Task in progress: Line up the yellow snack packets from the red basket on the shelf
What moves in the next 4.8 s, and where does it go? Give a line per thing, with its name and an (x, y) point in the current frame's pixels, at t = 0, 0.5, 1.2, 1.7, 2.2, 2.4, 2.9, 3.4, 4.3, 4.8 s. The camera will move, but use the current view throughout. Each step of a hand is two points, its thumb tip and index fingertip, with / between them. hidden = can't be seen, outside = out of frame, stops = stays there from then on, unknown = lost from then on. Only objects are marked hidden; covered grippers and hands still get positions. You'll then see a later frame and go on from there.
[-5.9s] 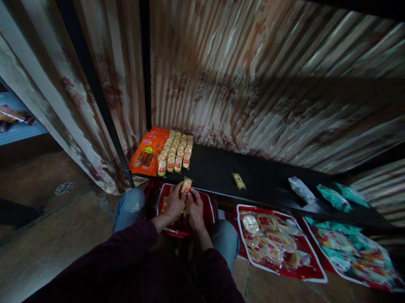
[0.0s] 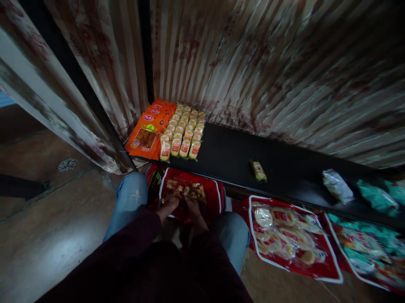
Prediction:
yellow snack packet with red label: (183, 192) (184, 198) (187, 193) (189, 185) (191, 181) (193, 181) (194, 180) (191, 176) (179, 171) (179, 174)

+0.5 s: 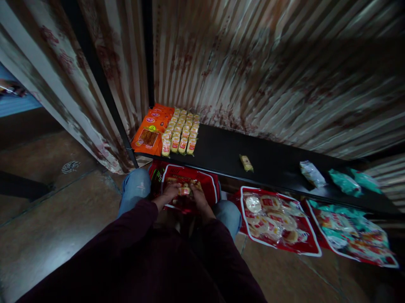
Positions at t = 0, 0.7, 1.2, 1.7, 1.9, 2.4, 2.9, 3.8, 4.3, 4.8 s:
yellow snack packet with red label: (184, 190) (187, 183) (189, 175) (190, 171) (192, 171) (192, 170) (190, 167) (180, 162) stops
left hand: (181, 190)/(183, 188) (184, 178)/(185, 175) (188, 175)/(186, 167) (187, 171)/(184, 167) (188, 173)/(187, 170) (190, 174)/(190, 170) (188, 172)/(188, 169) (179, 163)/(180, 165) unknown

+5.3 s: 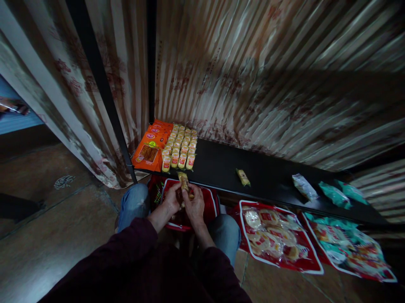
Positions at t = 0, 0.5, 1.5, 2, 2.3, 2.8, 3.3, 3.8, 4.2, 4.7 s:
yellow snack packet with red label: (184, 181) (185, 179) (181, 164) (178, 165) (177, 164) stops
left hand: (183, 184)/(183, 184) (183, 184)/(181, 184) (177, 178)/(180, 169) (177, 178)/(180, 170) (176, 178)/(179, 169) (170, 179)/(175, 169) (167, 175)/(171, 166) (169, 175)/(173, 167) (167, 176)/(172, 167) (167, 177)/(171, 166)
right hand: (185, 190)/(187, 185) (186, 189)/(186, 185) (180, 172)/(180, 168) (179, 172)/(179, 167) (178, 172)/(179, 166) (178, 170)/(177, 169) stops

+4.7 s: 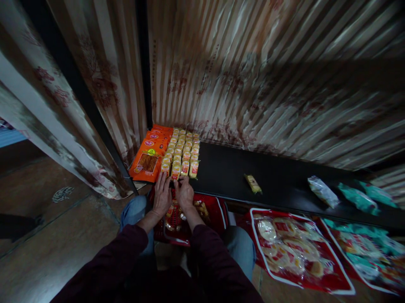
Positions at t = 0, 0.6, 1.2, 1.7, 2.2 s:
left hand: (168, 189)/(172, 177) (169, 192)/(172, 180) (171, 192)/(176, 181) (172, 194)/(177, 182) (173, 196)/(176, 182)
right hand: (177, 181)/(180, 178) (178, 184)/(181, 182) (179, 184)/(178, 183) (180, 188)/(180, 181) (185, 195)/(185, 189)

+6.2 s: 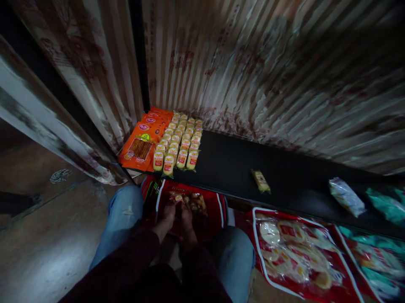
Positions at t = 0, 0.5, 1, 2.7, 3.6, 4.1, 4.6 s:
yellow snack packet with red label: (178, 199) (180, 199) (179, 199) (176, 200) (180, 197) (182, 185) (183, 169)
left hand: (174, 202)/(177, 201) (177, 204)/(178, 202) (176, 205)/(178, 200) (178, 201)/(177, 205) (179, 200)/(176, 199) (177, 195)/(180, 190) (179, 183)/(183, 173)

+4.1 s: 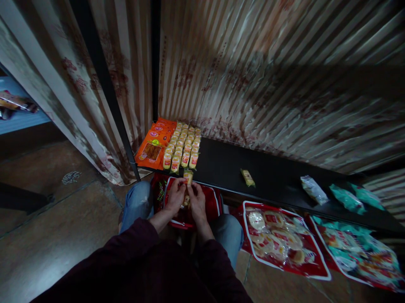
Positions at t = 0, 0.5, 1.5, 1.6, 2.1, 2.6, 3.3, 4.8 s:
yellow snack packet with red label: (188, 178) (188, 167) (186, 163) (186, 163) (185, 165) (186, 163) stops
left hand: (184, 186)/(186, 182) (185, 177)/(188, 170) (183, 180)/(188, 170) (183, 180)/(188, 169) (176, 184)/(184, 173) (177, 180)/(182, 170) (181, 174)/(185, 168) (182, 172)/(186, 166)
right hand: (189, 185)/(189, 182) (188, 174)/(189, 169) (189, 170)/(189, 169) (189, 170)/(188, 169) (188, 169)/(188, 169) (186, 169)/(185, 167) (187, 170)/(185, 167) (193, 165)/(196, 157)

